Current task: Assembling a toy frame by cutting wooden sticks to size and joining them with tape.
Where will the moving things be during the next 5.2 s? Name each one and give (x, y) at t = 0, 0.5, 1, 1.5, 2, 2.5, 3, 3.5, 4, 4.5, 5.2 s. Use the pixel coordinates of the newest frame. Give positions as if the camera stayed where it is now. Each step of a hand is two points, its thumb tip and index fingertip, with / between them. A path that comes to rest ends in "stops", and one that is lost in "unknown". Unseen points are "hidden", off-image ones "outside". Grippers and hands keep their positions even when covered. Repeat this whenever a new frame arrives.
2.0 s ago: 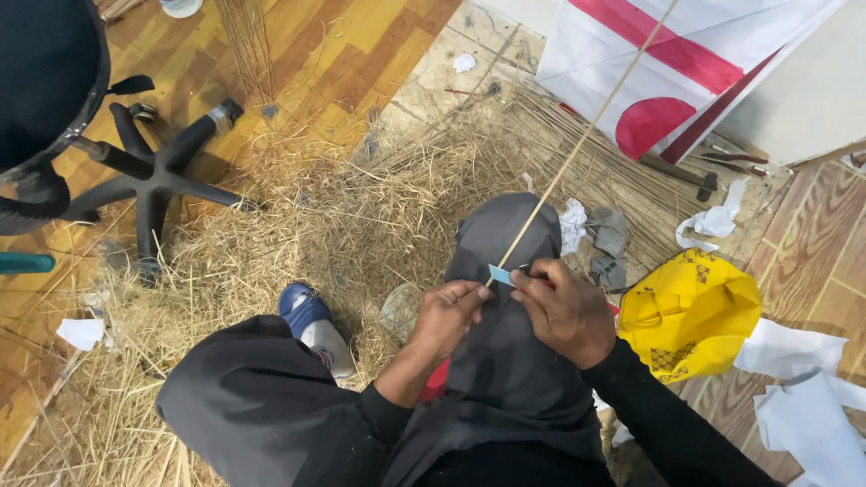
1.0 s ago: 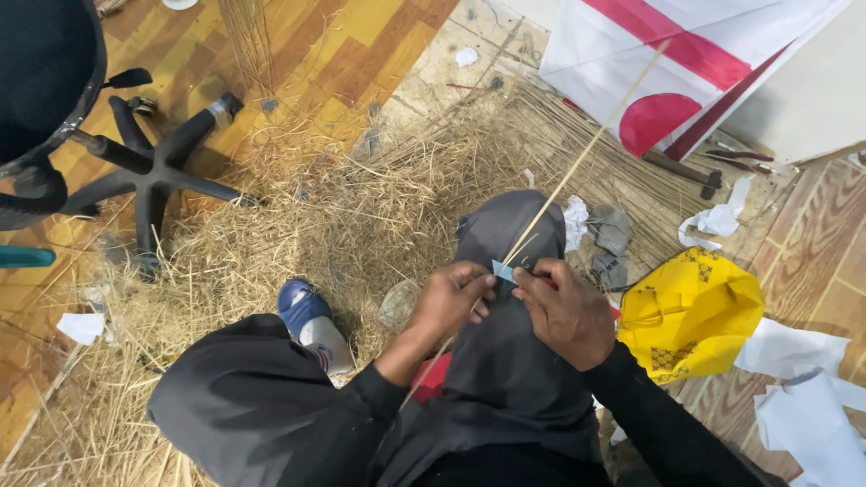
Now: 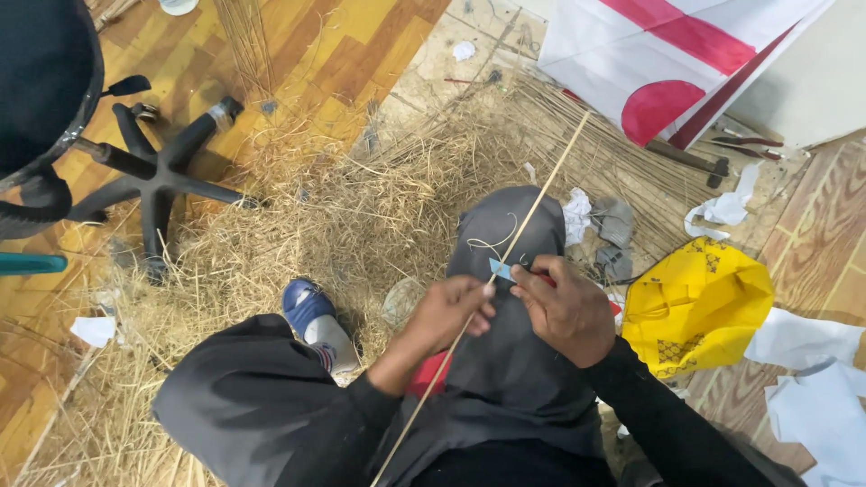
thin bamboo stick: (476, 308) (472, 316) (428, 377) (370, 436) (403, 292) (448, 271) (466, 263) (469, 264) (463, 265) (457, 260) (469, 289)
red utility knife: (539, 281) (535, 286) (542, 284) (541, 282) (513, 290) (491, 265) (511, 249) (509, 259) (515, 251) (497, 256) (510, 298)
left hand: (486, 288)/(491, 296) (481, 299)/(484, 310) (443, 360)/(440, 376) (390, 415)/(384, 431) (391, 316)/(406, 326) (431, 309)/(440, 304) (438, 322)/(446, 321) (445, 323)/(445, 326) (443, 317)/(445, 317) (446, 313)/(439, 306) (466, 302)/(469, 304)
right hand: (513, 290)/(512, 274) (513, 292)/(515, 279) (517, 295)/(519, 274) (517, 289)/(517, 269) (482, 290)/(475, 280) (455, 258)/(457, 256) (479, 238)/(477, 245) (483, 245)/(468, 249) (489, 241)/(479, 244) (466, 247)/(462, 245) (493, 306)/(486, 292)

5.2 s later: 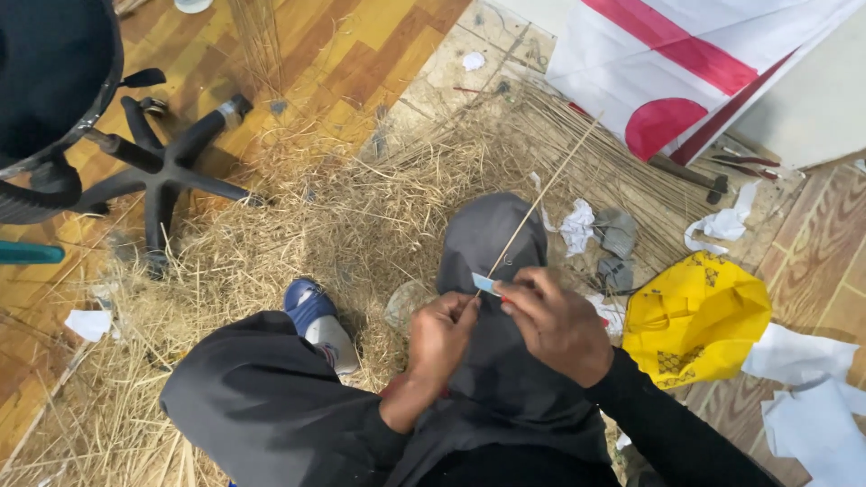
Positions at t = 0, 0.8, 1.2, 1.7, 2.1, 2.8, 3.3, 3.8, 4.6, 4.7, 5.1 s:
thin bamboo stick: (479, 289) (479, 292) (479, 292) (472, 280) (475, 279) (457, 316) (458, 316) (443, 356) (417, 348) (425, 327) (466, 294)
red utility knife: (522, 298) (527, 287) (524, 290) (517, 287) (518, 283) (520, 279) (521, 285) (523, 282) (591, 195) (569, 223) (509, 280)
left hand: (475, 302)/(478, 304) (473, 306)/(478, 309) (473, 308)/(478, 311) (465, 296)/(466, 304) (471, 293)/(471, 294) (465, 320)/(460, 313) (472, 300)/(474, 303) (458, 342)/(457, 327) (422, 355)/(407, 388) (428, 342)/(420, 378) (463, 327)/(474, 326)
right hand: (505, 305)/(498, 291) (506, 290)/(508, 287) (507, 294)/(519, 301) (500, 293)/(490, 276) (505, 281)/(491, 268) (508, 284)/(496, 268) (499, 290)/(493, 285) (511, 285)/(498, 274) (581, 190)/(581, 170) (544, 221)/(547, 211) (477, 278)/(458, 275)

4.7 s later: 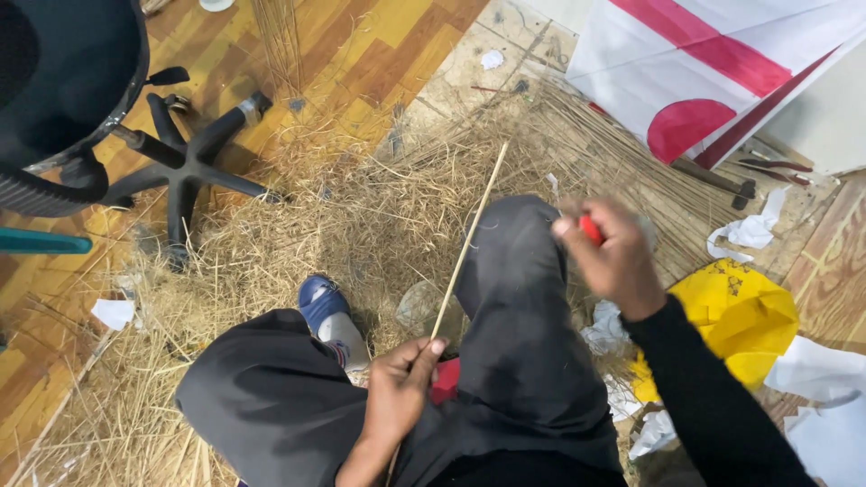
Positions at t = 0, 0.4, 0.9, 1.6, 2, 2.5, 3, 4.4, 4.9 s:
thin bamboo stick: (437, 327) (480, 296) (492, 293) (470, 297) (469, 299) (458, 335) (459, 328) (453, 327) (464, 317)
red utility knife: (589, 227) (524, 284) (557, 250) (525, 287) (509, 297) (547, 246) (517, 292) (546, 240) (542, 245)
left hand: (440, 343)/(431, 379) (476, 330)/(487, 329) (473, 335)/(471, 324) (464, 305)/(471, 315) (468, 306)/(473, 309) (455, 344)/(460, 338) (454, 339)/(459, 336) (450, 331)/(442, 363) (461, 322)/(466, 338)
right hand: (562, 225)/(566, 214) (492, 280)/(472, 277) (528, 240)/(518, 244) (509, 285)/(502, 267) (477, 295)/(478, 288) (536, 247)/(528, 228) (504, 295)/(491, 283) (537, 242)/(528, 238) (534, 247)/(519, 230)

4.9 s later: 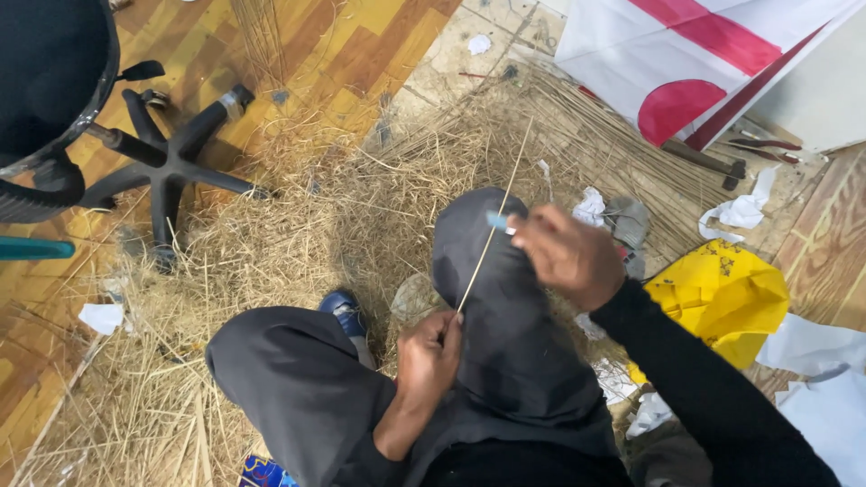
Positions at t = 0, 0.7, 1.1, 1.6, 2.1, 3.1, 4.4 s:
thin bamboo stick: (459, 311) (448, 306) (457, 312) (457, 312) (457, 312) (454, 319) (504, 190)
red utility knife: (534, 235) (545, 240) (524, 286) (513, 293) (523, 268) (616, 152) (527, 267)
left hand: (456, 316)/(461, 332) (447, 319)/(452, 322) (456, 315)/(457, 337) (456, 318)/(458, 336) (455, 319)/(456, 337) (451, 330)/(456, 331) (510, 280)/(508, 264)
right hand: (527, 238)/(511, 221) (536, 243)/(529, 223) (511, 293)/(499, 270) (493, 301)/(485, 283) (506, 271)/(498, 255) (602, 151)/(604, 139) (495, 253)/(491, 254)

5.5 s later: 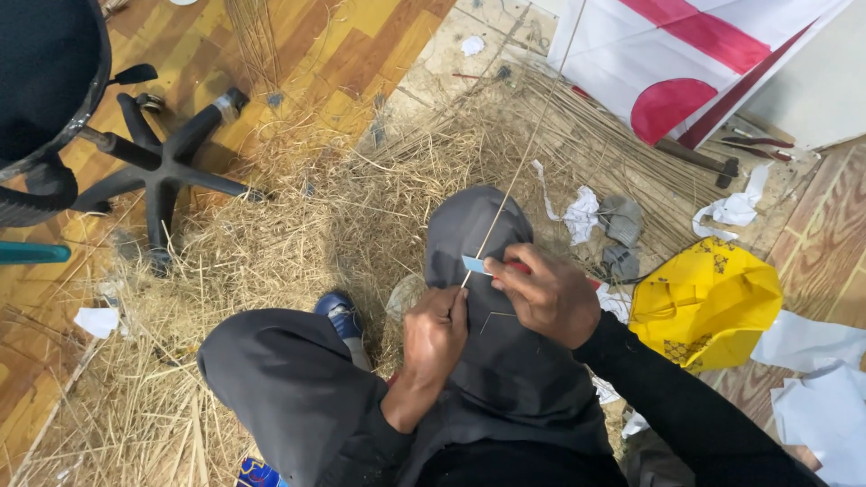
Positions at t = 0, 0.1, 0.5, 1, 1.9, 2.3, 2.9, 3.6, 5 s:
thin bamboo stick: (503, 206) (502, 206) (478, 248) (470, 269) (482, 236) (470, 266) (466, 263) (446, 290) (442, 304)
red utility knife: (516, 272) (516, 272) (519, 263) (523, 248) (514, 263) (524, 251) (514, 255) (513, 253) (563, 164)
left hand: (461, 291)/(467, 293) (462, 296)/(466, 298) (456, 298)/(460, 299) (452, 313)/(453, 313) (463, 278)/(462, 286) (457, 296)/(455, 301) (471, 258)/(467, 269) (458, 287)/(451, 295) (445, 307)/(441, 315)
right hand: (491, 276)/(491, 277) (492, 278)/(490, 277) (495, 269)/(493, 264) (514, 253)/(501, 233) (493, 270)/(479, 252) (511, 254)/(504, 244) (494, 262)/(482, 245) (501, 257)/(487, 245) (558, 164)/(556, 153)

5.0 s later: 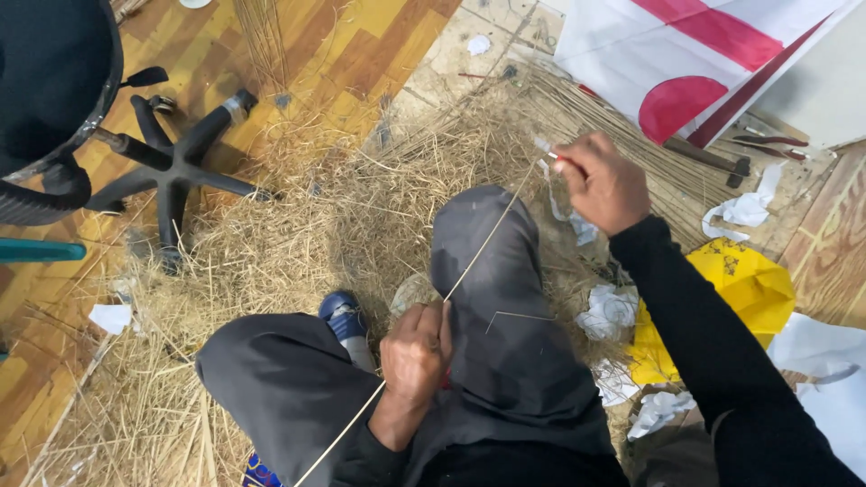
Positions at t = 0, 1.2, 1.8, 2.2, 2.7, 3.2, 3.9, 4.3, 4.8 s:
thin bamboo stick: (444, 302) (450, 291) (450, 301) (450, 297) (447, 296) (447, 299) (437, 296) (441, 288) (454, 281)
red utility knife: (568, 162) (514, 261) (533, 234) (515, 263) (519, 250) (533, 224) (570, 203) (533, 252) (506, 270)
left hand: (447, 305)/(443, 313) (459, 281)/(454, 296) (457, 293)/(455, 306) (455, 294)/(452, 305) (452, 294)/(448, 304) (451, 299)/(445, 313) (445, 291)/(444, 295) (443, 287)/(445, 287) (455, 285)/(454, 286)
right hand: (563, 163)/(561, 152) (496, 267)/(481, 252) (518, 237)/(516, 231) (498, 267)/(490, 261) (503, 253)/(492, 245) (525, 227)/(521, 224) (556, 198)/(552, 184) (520, 255)/(514, 236) (484, 281)/(470, 268)

